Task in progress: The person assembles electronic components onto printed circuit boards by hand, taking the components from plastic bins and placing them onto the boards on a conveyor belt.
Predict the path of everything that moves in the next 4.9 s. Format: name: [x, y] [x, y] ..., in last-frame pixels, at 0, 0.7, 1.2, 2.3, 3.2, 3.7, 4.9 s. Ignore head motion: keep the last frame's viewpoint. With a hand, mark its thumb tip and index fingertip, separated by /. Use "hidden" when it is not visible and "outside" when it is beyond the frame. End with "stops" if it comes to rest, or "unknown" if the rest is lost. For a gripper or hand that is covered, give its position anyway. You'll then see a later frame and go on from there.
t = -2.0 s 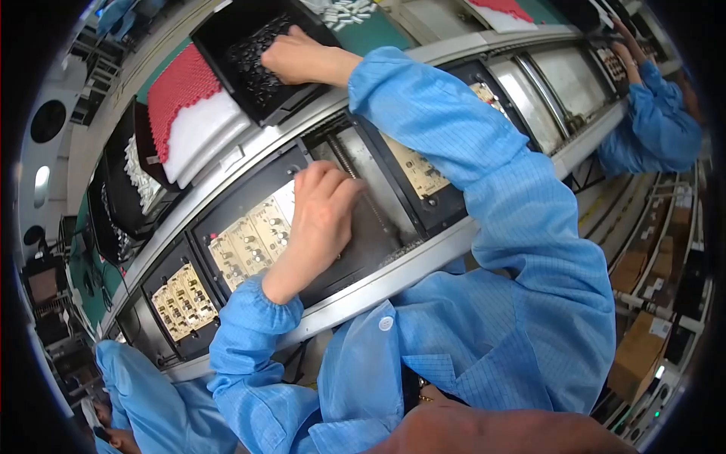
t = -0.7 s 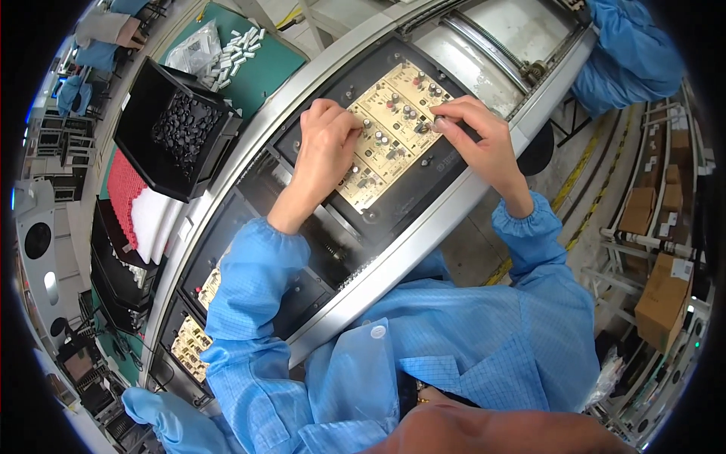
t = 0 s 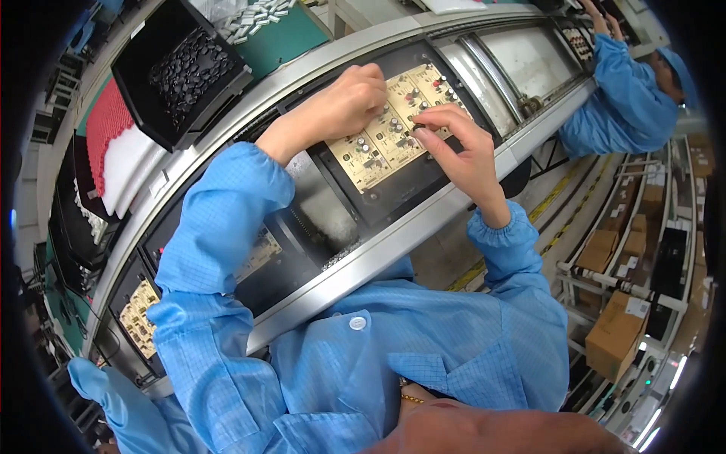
black disc component: hidden hidden hidden hidden [453, 124] [469, 147] [428, 150]
left hand: [373, 113]/[371, 114] [89, 207]/[79, 204] [99, 188]/[93, 185] [296, 202]/[314, 183] [356, 121]/[356, 113] [360, 118]/[359, 110] [371, 117]/[375, 115]
right hand: [420, 134]/[418, 120] [423, 140]/[424, 133] [414, 138]/[417, 134] [203, 85]/[208, 83] [457, 135]/[454, 125] [474, 151]/[470, 144] [434, 156]/[432, 145]

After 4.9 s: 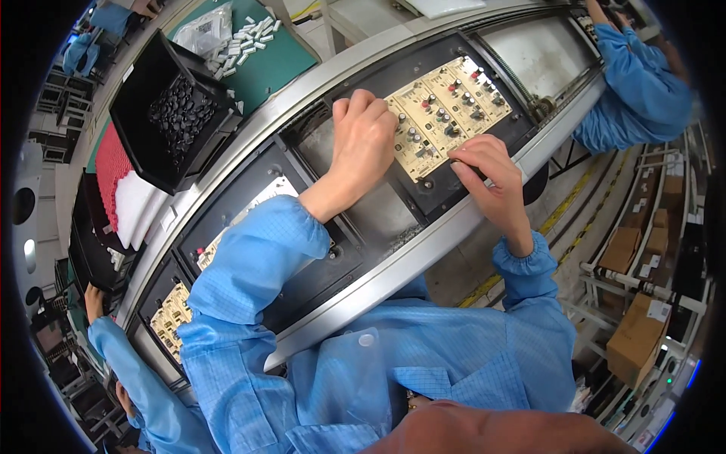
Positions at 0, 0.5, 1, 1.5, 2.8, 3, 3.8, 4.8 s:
black disc component: [451, 160] [434, 148] [432, 146] [435, 142] hidden hidden hidden hidden
left hand: [389, 129]/[393, 126] [385, 208]/[416, 182] [391, 223]/[413, 193] [338, 265]/[349, 239] [283, 302]/[277, 287] [280, 304]/[274, 289] [271, 177]/[273, 154] [242, 61]/[241, 55]
right hand: [458, 166]/[455, 155] [445, 153]/[443, 145] [443, 150]/[443, 145] [446, 147]/[445, 141] [264, 57]/[266, 46] [268, 48]/[274, 38] [408, 37]/[404, 24] [461, 69]/[460, 65]

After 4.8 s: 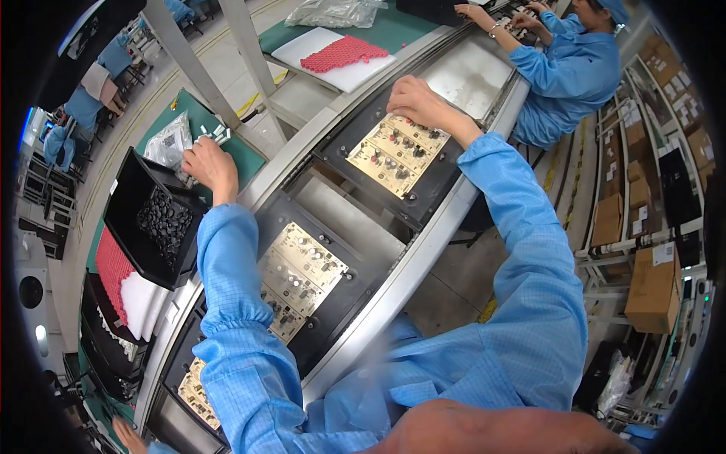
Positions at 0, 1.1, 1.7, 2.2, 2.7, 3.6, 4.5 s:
small white connector: hidden [259, 312] [219, 348] [212, 368] [206, 362] [198, 353] [195, 351]
small white connector: hidden hidden [208, 136] [251, 248] [271, 249] [271, 252] [320, 209]
left hand: [212, 153]/[209, 148] [256, 320]/[253, 311] [223, 358]/[219, 349] [210, 376]/[205, 367] [208, 369]/[198, 359] [195, 355]/[192, 352] [200, 357]/[199, 350]
right hand: [394, 113]/[392, 110] [379, 98]/[366, 90] [222, 150]/[220, 147] [257, 244]/[251, 241] [278, 247]/[274, 244] [280, 244]/[273, 242] [314, 214]/[311, 205]

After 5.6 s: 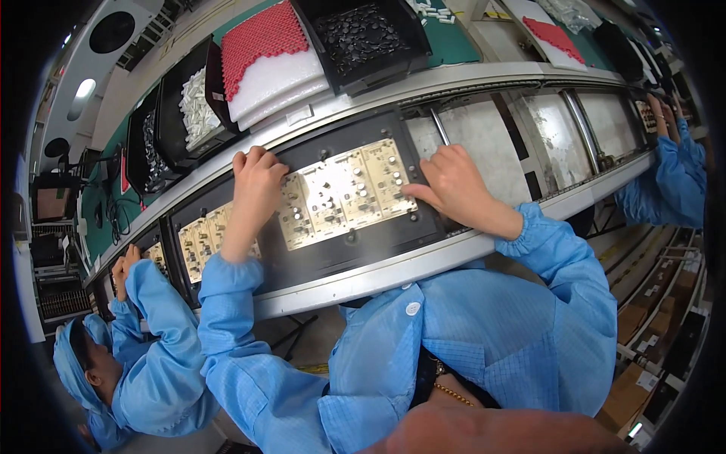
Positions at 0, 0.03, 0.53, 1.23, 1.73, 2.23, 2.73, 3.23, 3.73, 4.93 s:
black disc component: hidden hidden hidden hidden hidden [375, 86] [426, 115] [408, 156] [409, 180] [410, 190]
left hand: [284, 175]/[287, 168] [283, 174]/[286, 168] [313, 169]/[313, 160] [374, 166]/[377, 159] [374, 165]/[380, 156] [377, 167]/[383, 159] [381, 165]/[388, 158] [377, 166]/[386, 156] [265, 62]/[264, 52] [259, 169]/[257, 161]
right hand: [408, 191]/[428, 174] [409, 193]/[430, 174] [382, 49]/[381, 45] [364, 72]/[383, 68] [372, 83]/[367, 72] [388, 92]/[385, 85] [436, 123]/[432, 115] [424, 167]/[414, 153] [416, 183]/[416, 176] [416, 192]/[423, 190]

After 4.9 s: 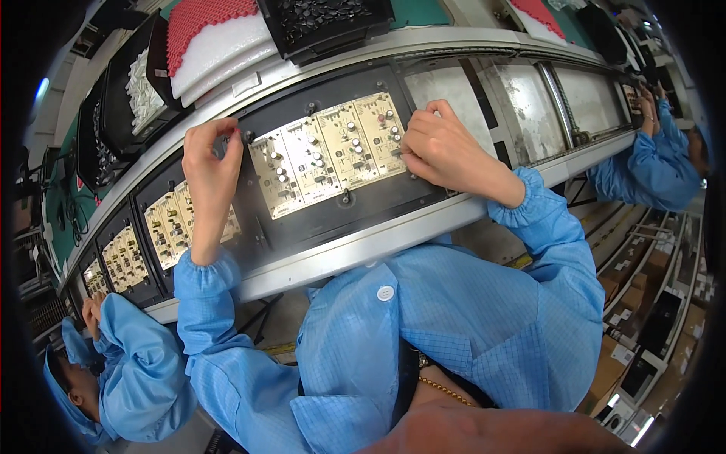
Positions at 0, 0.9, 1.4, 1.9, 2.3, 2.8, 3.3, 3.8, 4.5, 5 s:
black disc component: hidden hidden hidden [348, 58] [381, 156] [375, 157] hidden hidden hidden hidden
small red component: hidden hidden hidden hidden hidden hidden [292, 153] [332, 127] [342, 125] hidden
left hand: [233, 134]/[231, 125] [334, 131]/[338, 124] [339, 130]/[343, 123] [333, 125]/[343, 115] [203, 28]/[199, 22] [197, 42]/[194, 37] [286, 155]/[286, 148] [324, 134]/[326, 128] [332, 130]/[336, 124] [320, 122]/[330, 109]
right hand: [407, 155]/[414, 153] [310, 11]/[309, 10] [305, 14]/[305, 11] [363, 69]/[358, 57] [390, 165]/[383, 156] [386, 164]/[383, 158] [354, 105]/[355, 90] [285, 28]/[295, 20] [298, 27]/[303, 24] [347, 66]/[343, 57]

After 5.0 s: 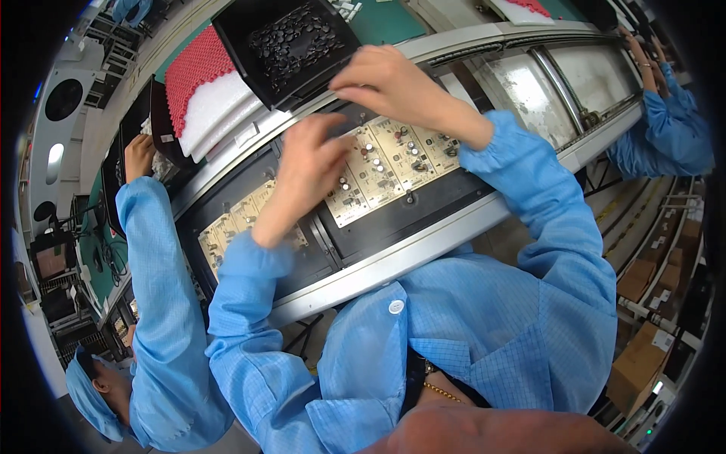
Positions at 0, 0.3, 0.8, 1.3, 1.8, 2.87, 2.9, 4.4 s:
black disc component: [332, 91] [371, 159] [391, 182] [387, 182] [386, 181] hidden hidden hidden
small red component: hidden hidden hidden [196, 95] [271, 185] [334, 163] [334, 163] hidden
left hand: [334, 153]/[340, 140] [198, 89]/[185, 81] [194, 84]/[191, 81] [196, 100]/[190, 97] [268, 195]/[266, 187] [325, 168]/[329, 162] [326, 169]/[329, 162] [273, 146]/[268, 136]
right hand: [347, 97]/[341, 89] [382, 164]/[375, 154] [401, 188]/[398, 181] [393, 186]/[397, 182] [394, 182]/[397, 176] [271, 77]/[278, 66] [270, 78]/[277, 68] [338, 136]/[338, 123]

